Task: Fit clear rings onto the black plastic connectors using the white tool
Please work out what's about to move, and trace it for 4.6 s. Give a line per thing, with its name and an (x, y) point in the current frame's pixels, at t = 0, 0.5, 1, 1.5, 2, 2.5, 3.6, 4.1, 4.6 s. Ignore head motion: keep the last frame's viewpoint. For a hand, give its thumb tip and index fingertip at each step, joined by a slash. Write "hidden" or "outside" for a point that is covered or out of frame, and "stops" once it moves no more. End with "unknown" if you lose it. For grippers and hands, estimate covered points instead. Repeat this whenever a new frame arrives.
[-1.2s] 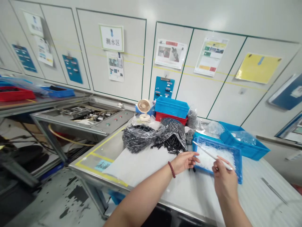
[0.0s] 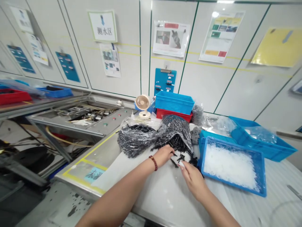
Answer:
white pen-shaped tool: (182, 165) (194, 167) (191, 170) (190, 172) (190, 171) (191, 172) (192, 166) (193, 168) (189, 173)
bunch of black plastic connectors: (174, 154) (182, 154) (186, 165) (186, 168) (186, 167) (185, 167) (176, 158) (181, 159) (181, 166)
left hand: (173, 154)/(175, 155) (181, 154)/(182, 155) (184, 165)/(186, 166) (184, 170)/(186, 170) (184, 167)/(188, 168) (185, 167)/(187, 168) (175, 161)/(177, 161) (182, 160)/(181, 161) (184, 169)/(185, 170)
right hand: (182, 166)/(178, 167) (192, 166)/(196, 176) (189, 171)/(192, 177) (187, 172)/(190, 178) (189, 172)/(189, 177) (189, 171)/(191, 178) (193, 167)/(192, 173) (192, 168)/(194, 176) (189, 173)/(190, 179)

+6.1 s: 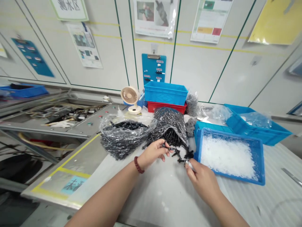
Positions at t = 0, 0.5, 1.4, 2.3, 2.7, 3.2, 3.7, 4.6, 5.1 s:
white pen-shaped tool: (190, 165) (187, 163) (186, 164) (185, 168) (185, 167) (182, 171) (182, 169) (187, 170) (184, 165)
bunch of black plastic connectors: (168, 148) (162, 145) (162, 149) (171, 160) (171, 159) (172, 164) (172, 163) (169, 158) (160, 151)
left hand: (168, 151)/(168, 149) (159, 146)/(162, 147) (162, 150)/(162, 151) (175, 164)/(178, 163) (174, 162)/(174, 162) (177, 168)/(177, 169) (177, 167)/(178, 167) (174, 161)/(176, 159) (161, 153)/(159, 153)
right hand: (187, 165)/(189, 171) (186, 164)/(186, 168) (187, 165)/(183, 164) (186, 169)/(185, 174) (187, 169)/(187, 175) (184, 172)/(183, 177) (183, 172)/(180, 175) (185, 169)/(188, 177) (184, 166)/(180, 163)

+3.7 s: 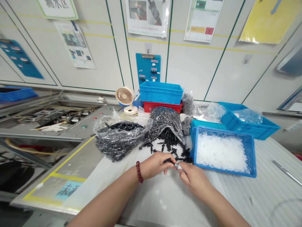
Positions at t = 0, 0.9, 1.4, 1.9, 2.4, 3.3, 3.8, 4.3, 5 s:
bunch of black plastic connectors: (169, 161) (166, 157) (157, 151) (164, 153) (167, 161) (167, 161) (168, 162) (168, 163) (162, 149)
left hand: (174, 165)/(175, 165) (171, 160)/(173, 158) (158, 153)/(157, 153) (171, 157)/(171, 157) (172, 165)/(172, 164) (173, 164)/(174, 165) (174, 166)/(175, 167) (172, 166)/(175, 165) (159, 149)/(163, 151)
right hand: (180, 169)/(177, 172) (182, 166)/(185, 174) (181, 164)/(177, 161) (183, 164)/(183, 170) (182, 170)/(181, 174) (181, 170)/(179, 175) (180, 170)/(182, 175) (181, 168)/(184, 175) (183, 168)/(179, 167)

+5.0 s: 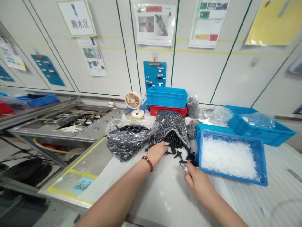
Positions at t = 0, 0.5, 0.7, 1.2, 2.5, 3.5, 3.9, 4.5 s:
bunch of black plastic connectors: (167, 152) (167, 153) (168, 156) (171, 163) (172, 165) (169, 158) (168, 155) (159, 145)
left hand: (164, 152)/(168, 153) (175, 157)/(174, 157) (174, 161)/(174, 161) (176, 167)/(177, 167) (172, 169)/(180, 169) (164, 151)/(169, 148) (164, 156)/(168, 158) (169, 146)/(165, 152)
right hand: (187, 171)/(184, 170) (188, 169)/(187, 175) (188, 171)/(186, 176) (186, 173)/(184, 177) (184, 172)/(188, 180) (183, 172)/(180, 172) (185, 172)/(180, 166) (185, 171)/(180, 166)

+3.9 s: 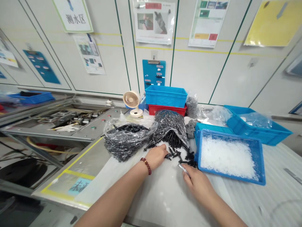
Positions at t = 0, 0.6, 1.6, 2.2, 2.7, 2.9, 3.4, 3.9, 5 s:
bunch of black plastic connectors: (167, 155) (158, 145) hidden hidden (169, 158) (170, 159) (168, 157) (171, 162) (170, 160)
left hand: (163, 156)/(167, 158) (168, 145)/(165, 152) unknown

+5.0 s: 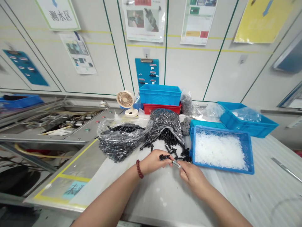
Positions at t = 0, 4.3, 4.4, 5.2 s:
black plastic connector: hidden (156, 136) (168, 149) (181, 185)
left hand: (172, 161)/(173, 162) (158, 136)/(157, 138) (166, 144)/(166, 147) (178, 184)/(180, 186)
right hand: (181, 169)/(174, 168) (177, 165)/(173, 161) (179, 164)/(174, 162) (181, 164)/(178, 169)

